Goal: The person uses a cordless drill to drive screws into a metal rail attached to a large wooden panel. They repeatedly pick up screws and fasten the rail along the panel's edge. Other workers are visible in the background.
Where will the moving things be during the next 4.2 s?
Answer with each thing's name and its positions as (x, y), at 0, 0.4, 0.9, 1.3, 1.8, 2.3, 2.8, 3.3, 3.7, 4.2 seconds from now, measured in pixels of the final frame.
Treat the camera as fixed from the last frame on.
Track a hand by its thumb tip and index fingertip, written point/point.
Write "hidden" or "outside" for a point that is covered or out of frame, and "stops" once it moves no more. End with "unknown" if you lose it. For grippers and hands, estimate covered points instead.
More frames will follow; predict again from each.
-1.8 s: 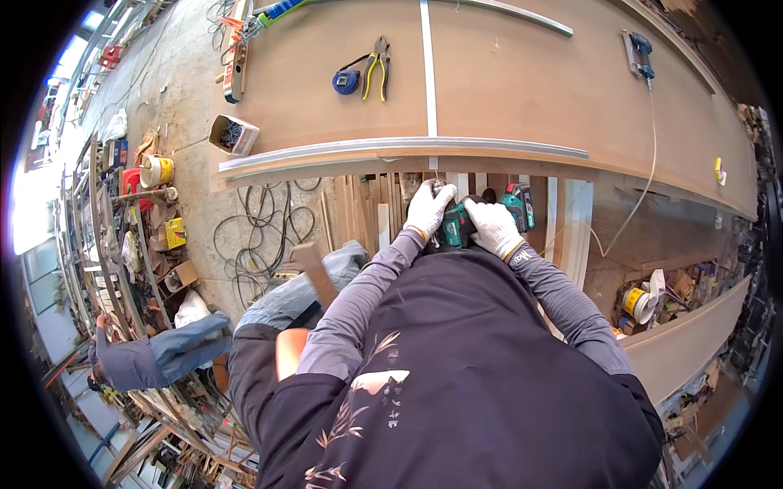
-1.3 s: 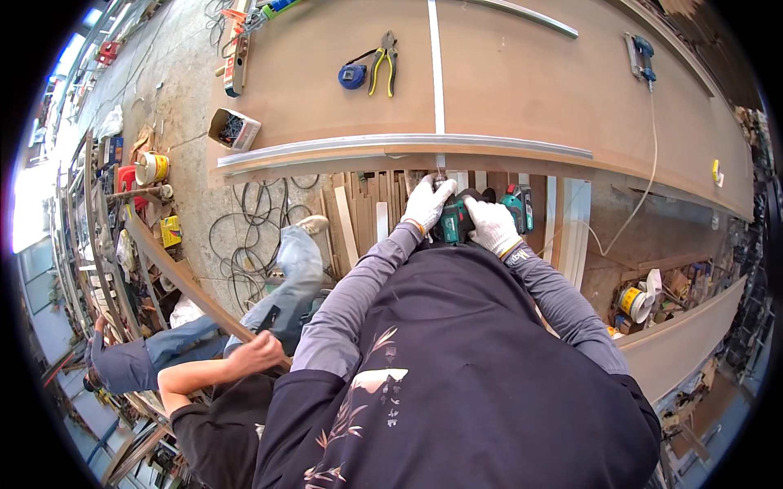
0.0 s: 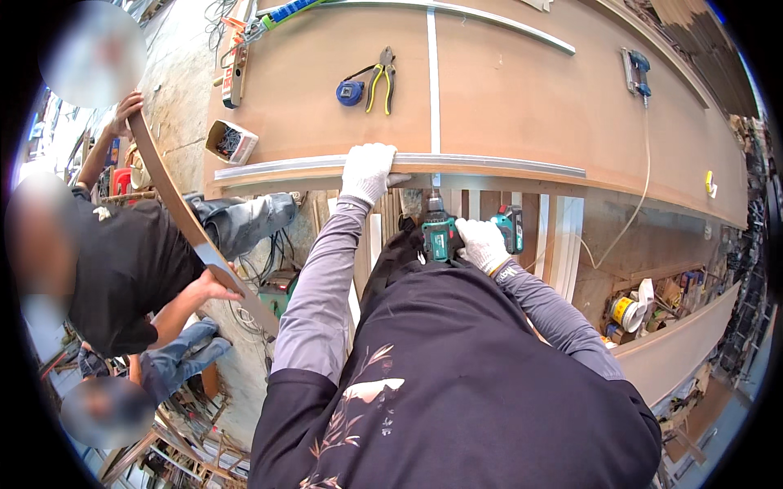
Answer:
teal cordless drill: (440, 235) (453, 260) (443, 272) (395, 254) (376, 235) (379, 229) (378, 226) (384, 222) (376, 219) (364, 222)
thin twist drill bit: (434, 187) (441, 212) (429, 226) (404, 206) (369, 179) hidden hidden hidden hidden hidden
left hand: (405, 176)/(390, 153) (398, 168)/(390, 151) (370, 218)/(368, 212) (389, 222)/(386, 212) (368, 201)/(372, 194) (344, 177)/(336, 152) (345, 174)/(337, 153) (342, 168)/(340, 150) (344, 174)/(337, 149) (338, 173)/(332, 152)
right hand: (461, 247)/(461, 226) (474, 275)/(469, 244) (465, 285)/(457, 254) (411, 268)/(408, 237) (393, 246)/(391, 219) (396, 247)/(396, 226) (397, 245)/(397, 223) (397, 239)/(402, 217) (392, 237)/(396, 216) (385, 240)/(387, 220)

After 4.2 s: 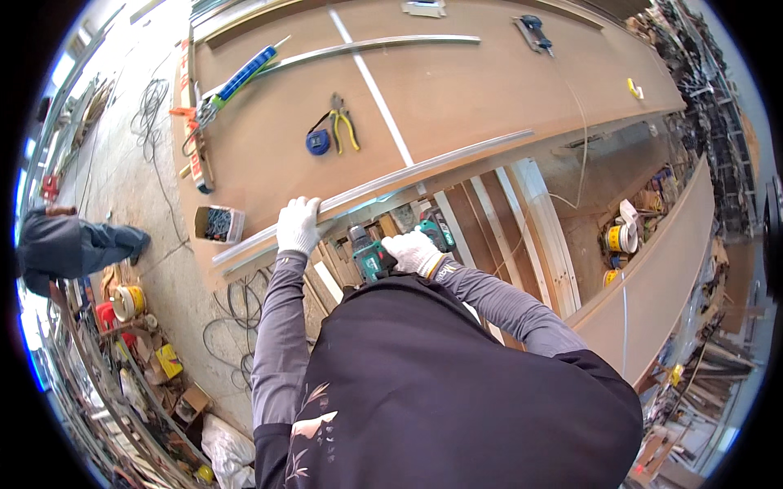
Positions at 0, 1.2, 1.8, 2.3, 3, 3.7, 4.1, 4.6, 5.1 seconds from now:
teal cordless drill: (371, 257) (471, 231) (476, 224) (476, 222) (478, 223) (485, 233) (457, 243) (338, 290) (334, 289)
thin twist drill bit: hidden (462, 186) (460, 180) (458, 182) (467, 188) (475, 194) (443, 188) (299, 247) (304, 245)
left hand: (331, 221)/(318, 203) (444, 181)/(432, 153) (440, 178)/(430, 162) (439, 179)/(433, 163) (443, 180)/(434, 163) (447, 178)/(439, 163) (447, 210)/(434, 199) (314, 260)/(319, 260) (313, 259)/(317, 258)
right hand: (396, 266)/(390, 246) (490, 242)/(489, 217) (496, 235)/(492, 208) (498, 231)/(493, 210) (498, 231)/(494, 210) (503, 251)/(495, 221) (470, 255)/(463, 223) (359, 289)/(342, 268) (356, 293)/(343, 270)

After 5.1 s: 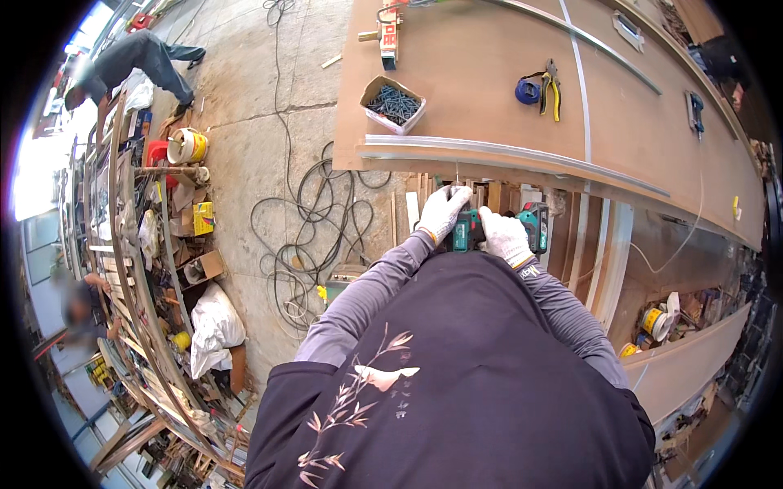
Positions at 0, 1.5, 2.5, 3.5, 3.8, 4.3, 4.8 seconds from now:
teal cordless drill: (466, 229) (489, 180) (460, 214) (495, 198) (499, 198) (519, 204) (548, 211)
left hand: (469, 191)/(464, 191) (456, 143)/(456, 134) (427, 173)/(447, 181) (416, 152)/(431, 141) (418, 146)/(434, 145) (467, 136)/(482, 139) (515, 132)/(529, 137)
right hand: (482, 242)/(484, 215) (496, 197)/(506, 189) (475, 224)/(463, 191) (479, 216)/(482, 194) (481, 213)/(483, 198) (501, 222)/(500, 205) (527, 218)/(535, 203)

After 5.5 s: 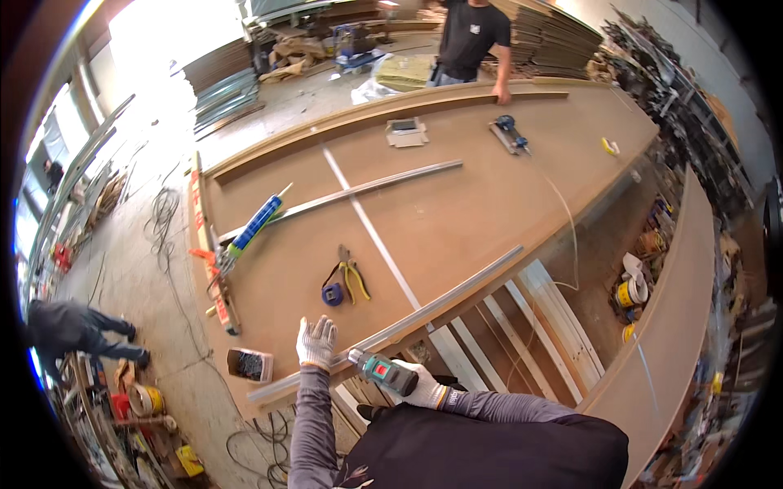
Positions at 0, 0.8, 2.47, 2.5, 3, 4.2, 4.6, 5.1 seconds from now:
teal cordless drill: (389, 373) (403, 369) (372, 342) (374, 343) (382, 338) (403, 342) (409, 345) (408, 348)
left hand: (306, 318)/(316, 314) (267, 362)/(264, 357) (287, 361)/(291, 357) (287, 362)/(291, 357) (276, 329)/(281, 325) (311, 315)/(316, 311) (328, 318)/(333, 313) (327, 327)/(332, 326)
right hand: (386, 383)/(384, 372) (400, 386)/(398, 376) (370, 357)/(365, 341) (370, 357)/(365, 341) (379, 355)/(375, 340) (400, 360)/(398, 345) (404, 364)/(400, 348) (407, 363)/(403, 353)

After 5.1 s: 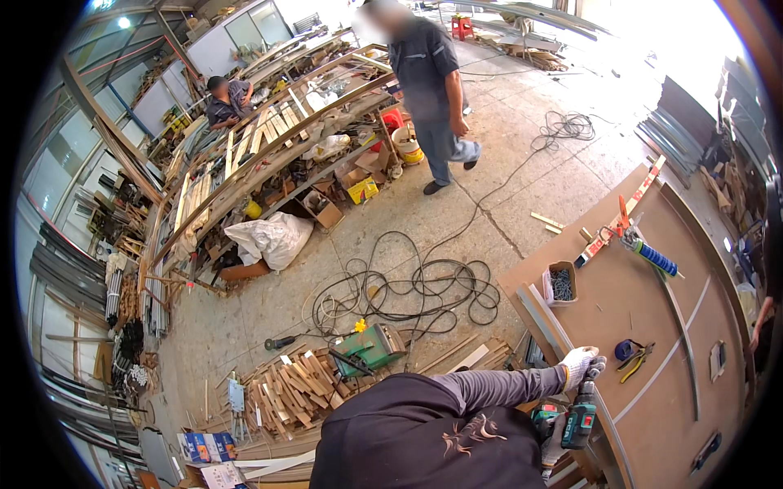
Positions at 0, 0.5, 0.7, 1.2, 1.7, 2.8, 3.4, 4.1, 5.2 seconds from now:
teal cordless drill: (580, 418) (575, 425) (574, 431) (572, 430) (566, 431) (580, 425) (577, 413) (575, 419) (559, 425)
left hand: (598, 346)/(598, 350) (600, 369)/(605, 370) (601, 375)/(604, 380) (596, 347)/(605, 366) (595, 356)/(593, 364) (587, 369)/(592, 361) (591, 350)/(591, 367) (595, 356)/(594, 372) (596, 350)/(584, 377)
right hand: (562, 419)/(569, 414) (551, 422)/(555, 419) (549, 423)/(554, 420) (543, 423)/(552, 421) (544, 422)/(553, 419) (557, 417)/(564, 413) (557, 408)/(573, 401) (556, 413)/(569, 406) (542, 414)/(549, 411)

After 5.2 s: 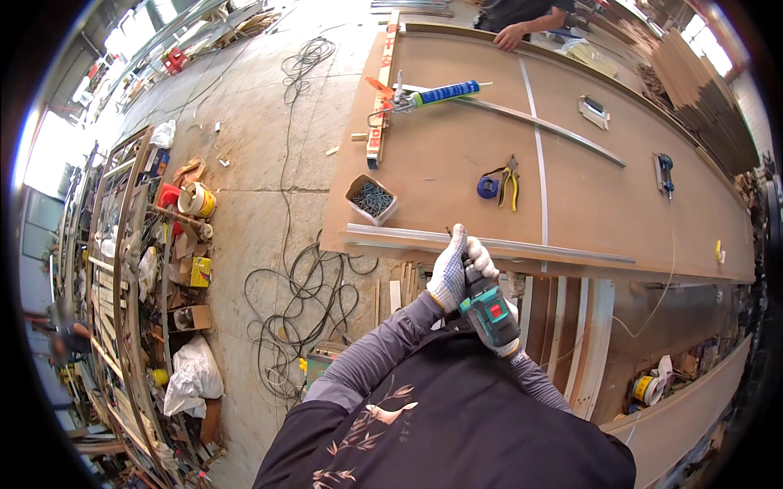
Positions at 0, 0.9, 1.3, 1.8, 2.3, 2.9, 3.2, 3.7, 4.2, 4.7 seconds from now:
teal cordless drill: (489, 313) (557, 262) (555, 210) (537, 194) (537, 194) (539, 204) (543, 197) (400, 300) (340, 346) (364, 358)
spirit level with red lettering: (382, 90) (382, 90) (382, 90) (371, 97) (404, 89) (422, 111) stops
small box of screws: (372, 199) (372, 199) (372, 199) (372, 199) (378, 209) (415, 184) stops
caulking gun with blue tube: (426, 97) (426, 97) (426, 97) (432, 107) (468, 103) stops
screwdriver bit with orange collar: (449, 230) (527, 217) (558, 184) (546, 164) (546, 164) (551, 174) (554, 167) (377, 251) (324, 300) (342, 304)
left hand: (454, 223)/(467, 255) (426, 196)/(421, 192) (446, 215)/(446, 212) (405, 248)/(410, 238) (374, 204)/(372, 200) (396, 176)/(399, 178) (354, 201)/(357, 199) (349, 244)/(356, 250) (325, 278)/(330, 283) (334, 278)/(337, 285)
right hand: (471, 310)/(474, 302) (539, 280)/(543, 273) (561, 230)/(569, 212) (379, 162)/(404, 159) (444, 162)/(460, 153) (550, 233)/(559, 208) (553, 222)/(563, 205) (407, 309)/(415, 290) (353, 357)/(358, 329) (367, 357)/(366, 340)

